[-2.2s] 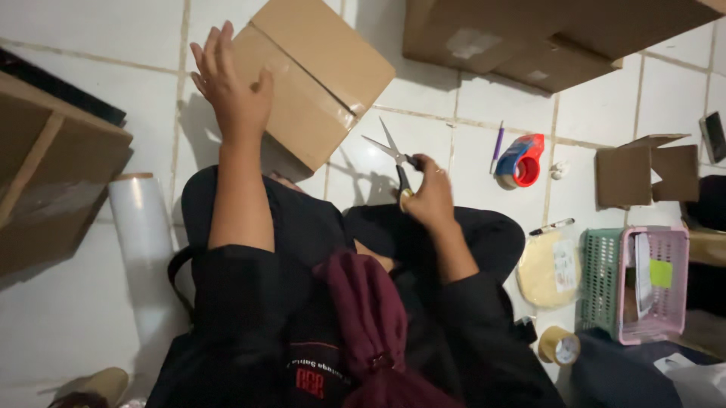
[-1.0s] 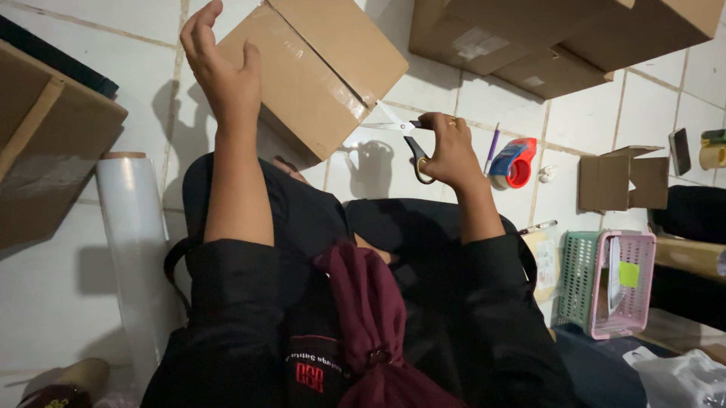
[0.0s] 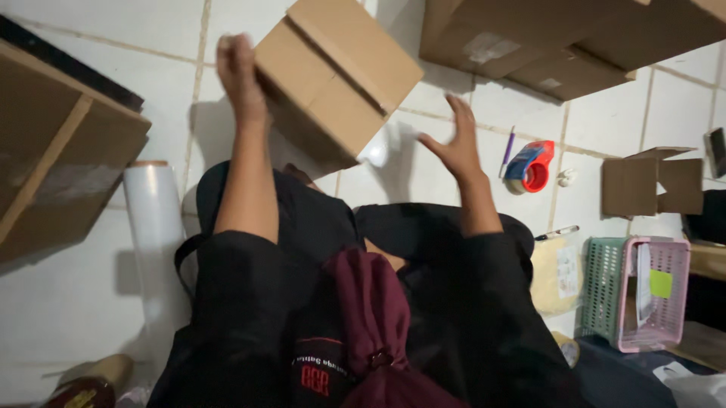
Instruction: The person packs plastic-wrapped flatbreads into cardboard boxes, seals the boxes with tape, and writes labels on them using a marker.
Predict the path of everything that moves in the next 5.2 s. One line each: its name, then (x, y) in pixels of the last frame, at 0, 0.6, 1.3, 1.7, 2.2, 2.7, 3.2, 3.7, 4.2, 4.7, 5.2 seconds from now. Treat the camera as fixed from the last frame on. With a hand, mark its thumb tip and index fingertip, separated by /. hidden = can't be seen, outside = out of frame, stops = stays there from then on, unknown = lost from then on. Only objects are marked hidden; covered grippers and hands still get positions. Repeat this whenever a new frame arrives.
small cardboard box: (335, 85) (377, 102) (415, 126) (417, 125) (415, 147) (414, 160) (422, 154) stops
plastic-wrapped flatbread: hidden hidden hidden (419, 148) (419, 148) (419, 148) (406, 159) (428, 166) (285, 43) (219, 60) (252, 85)
plastic-wrapped flatbread: hidden hidden hidden hidden hidden hidden hidden hidden (407, 165) (404, 166) (428, 154)
left hand: (242, 43)/(246, 54) (270, 70)/(272, 65) (350, 112)/(354, 61) (355, 117)/(368, 65) (392, 42)/(383, 42) (388, 59)/(370, 39) (353, 92)/(345, 46) (396, 166)/(368, 85) (245, 73)/outside (203, 40)/outside (217, 67)/(184, 36)
right hand: (418, 141)/(450, 101) (491, 136)/(490, 135) (448, 159)/(462, 147) (475, 200)/(450, 199) (455, 262)/(438, 242) (457, 259)/(448, 228) (415, 140)/(450, 124) (454, 160)/(462, 120) (472, 103)/(472, 95) (412, 149)/(437, 125) (451, 152)/(457, 129)

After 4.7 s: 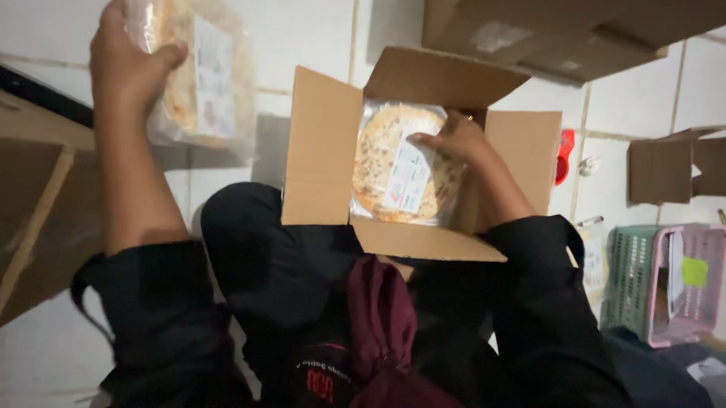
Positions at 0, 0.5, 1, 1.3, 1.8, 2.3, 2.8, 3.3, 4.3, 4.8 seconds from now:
plastic-wrapped flatbread: (202, 74) (245, 88) (254, 143) (254, 143) hidden hidden hidden hidden hidden hidden
plastic-wrapped flatbread: (406, 161) (427, 152) (383, 89) (103, 68) (220, 83) stops
plastic-wrapped flatbread: hidden hidden (402, 187) (385, 157) (399, 156) (450, 103) (67, 77) (229, 90) hidden hidden
plastic-wrapped flatbread: hidden hidden hidden hidden hidden (402, 181) (378, 157) (395, 157) (224, 90) (124, 154)
plastic-wrapped flatbread: hidden hidden hidden hidden hidden hidden hidden hidden (399, 160) (299, 135)
left hand: (181, 56)/(125, 14) (206, 75)/(168, 46) (316, 94)/(284, 26) (108, 34)/(92, 57) (200, 76)/(184, 66) (313, 149)/(306, 24) (80, 63)/(51, 79) (196, 79)/(170, 55) (158, 71)/(154, 65) (239, 140)/(270, 106)
right hand: (414, 141)/(441, 110) (454, 145)/(460, 118) (479, 83)/(495, 45) (405, 128)/(432, 128) (410, 145)/(418, 114) (507, 119)/(543, 51) (397, 135)/(420, 127) (411, 144)/(430, 117) (417, 144)/(425, 117) (445, 149)/(440, 58)

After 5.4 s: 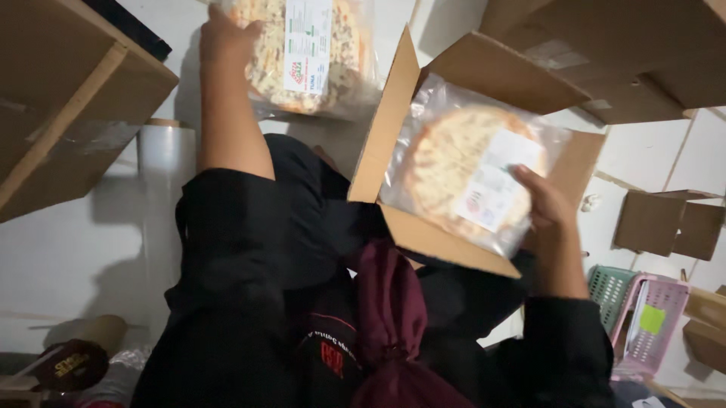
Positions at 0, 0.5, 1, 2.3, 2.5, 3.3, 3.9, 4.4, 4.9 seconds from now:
plastic-wrapped flatbread: hidden hidden hidden hidden hidden hidden (355, 39) (355, 39) (329, 46)
plastic-wrapped flatbread: (337, 27) (337, 27) (337, 27) (337, 27) (337, 27) (323, 41) (424, 105) (590, 163) (499, 169)
plastic-wrapped flatbread: hidden (362, 47) (362, 47) (461, 108) (616, 166) (459, 157) (512, 174) hidden hidden
plastic-wrapped flatbread: (304, 48) (315, 52) (608, 114) (520, 186) hidden hidden hidden hidden hidden
plastic-wrapped flatbread: (474, 170) (432, 158) (432, 158) hidden hidden hidden hidden hidden hidden
left hand: (260, 22)/(222, 13) outside (475, 132)/(466, 54) (438, 70)/(429, 43) (459, 112)/(454, 102) (262, 43)/(251, 44) (397, 86)/(378, 86) outside (273, 49)/(248, 49)
right hand: (520, 166)/(511, 160) (465, 157)/(518, 112) (624, 159)/(634, 108) (578, 164)/(591, 90) (634, 186)/(617, 111) (477, 168)/(528, 135) (601, 167)/(604, 94) (636, 194)/(648, 156) (536, 168)/(525, 162)

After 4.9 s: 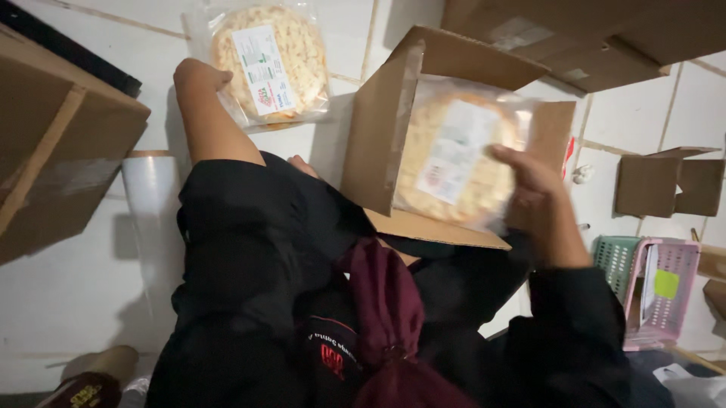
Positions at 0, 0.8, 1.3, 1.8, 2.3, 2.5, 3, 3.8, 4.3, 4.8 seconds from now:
small cardboard box: (448, 142) (448, 142) (448, 142) (448, 142) (448, 142) (448, 142) (448, 142) (508, 178) (518, 182) (559, 185)
plastic-wrapped flatbread: (269, 63) (363, 85) (564, 143) (449, 157) (449, 157) (449, 157) hidden hidden hidden hidden
plastic-wrapped flatbread: (459, 156) (438, 160) (438, 160) hidden hidden hidden hidden hidden hidden hidden
plastic-wrapped flatbread: hidden hidden (284, 70) (274, 74) outside (423, 35) (420, 128) (409, 152) (415, 152) (437, 159)
left hand: (231, 75)/(207, 78) (301, 63)/(296, 73) outside (242, 69)/(220, 75) outside outside (407, 120)/(418, 55) (318, 133)/(332, 110) (355, 123)/(368, 93) (428, 127)/(436, 80)
right hand: (496, 150)/(487, 146) (525, 155)/(514, 89) (608, 177)/(608, 140) (474, 165)/(508, 132) (501, 176)/(508, 144) (524, 184)/(535, 131) (465, 172)/(485, 137) (436, 275)/(425, 261) (426, 291)/(419, 262) (436, 267)/(435, 242)

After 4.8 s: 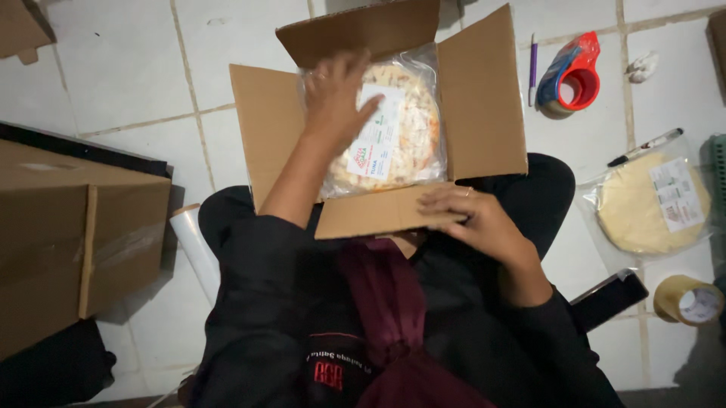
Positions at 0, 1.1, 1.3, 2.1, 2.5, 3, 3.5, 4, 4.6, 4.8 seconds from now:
small cardboard box: (380, 127) (372, 122) (371, 113) (371, 114) (369, 113) (379, 123) (378, 120) (379, 116) (370, 106) (370, 108)
plastic-wrapped flatbread: (380, 127) (367, 110) (367, 110) (367, 110) hidden hidden hidden hidden hidden hidden
left hand: (379, 95)/(364, 47) (324, 128)/(280, 72) (302, 68)/(276, 6) (270, 97)/(223, 49) (350, 100)/(355, 81) (325, 101)/(323, 90) (321, 121)/(301, 95) (320, 116)/(299, 90) (312, 79)/(302, 52) (311, 79)/(303, 51)
right hand: (434, 232)/(421, 208) (467, 153)/(475, 123) (439, 130)/(446, 95) (472, 176)/(457, 134) (427, 191)/(420, 146) (430, 151)/(446, 120) (450, 120)/(457, 125) (427, 102)/(446, 84) (435, 102)/(439, 98) (457, 89)/(469, 81)

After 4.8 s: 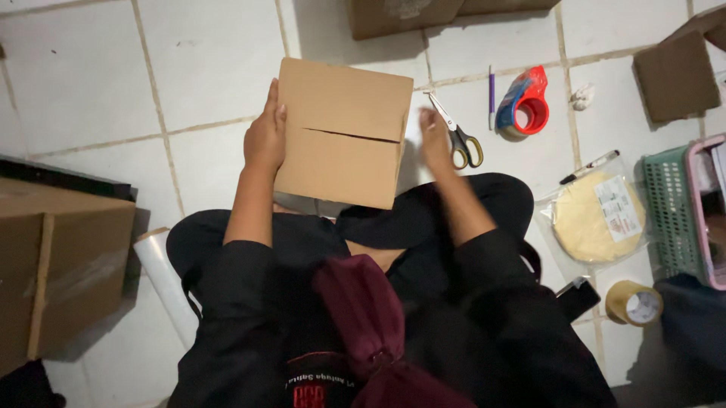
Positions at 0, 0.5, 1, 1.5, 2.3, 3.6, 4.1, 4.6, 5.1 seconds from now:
small cardboard box: (343, 134) (322, 136) (314, 134) (293, 153) (293, 153) (302, 152) (290, 151) (312, 147) (305, 140)
red and blue tape dispenser: (523, 104) (526, 62) (357, 131) (352, 143) (318, 168) (312, 165) (329, 158) (411, 166) (405, 169)
left hand: (282, 104)/(273, 78) (277, 105)/(266, 76) (276, 103)/(266, 76) (329, 111)/(347, 120) (191, 104)/(203, 105) (242, 112)/(284, 112) (311, 187)/(274, 110) (331, 187)/(297, 112) (378, 198)/(361, 130)
right hand: (422, 113)/(432, 106) (523, 84)/(555, 55) (390, 152)/(392, 114) (391, 153)/(390, 115) (368, 174)/(354, 138) (367, 173)/(353, 139) (374, 176)/(362, 140) (441, 185)/(435, 153) (423, 189)/(423, 157)

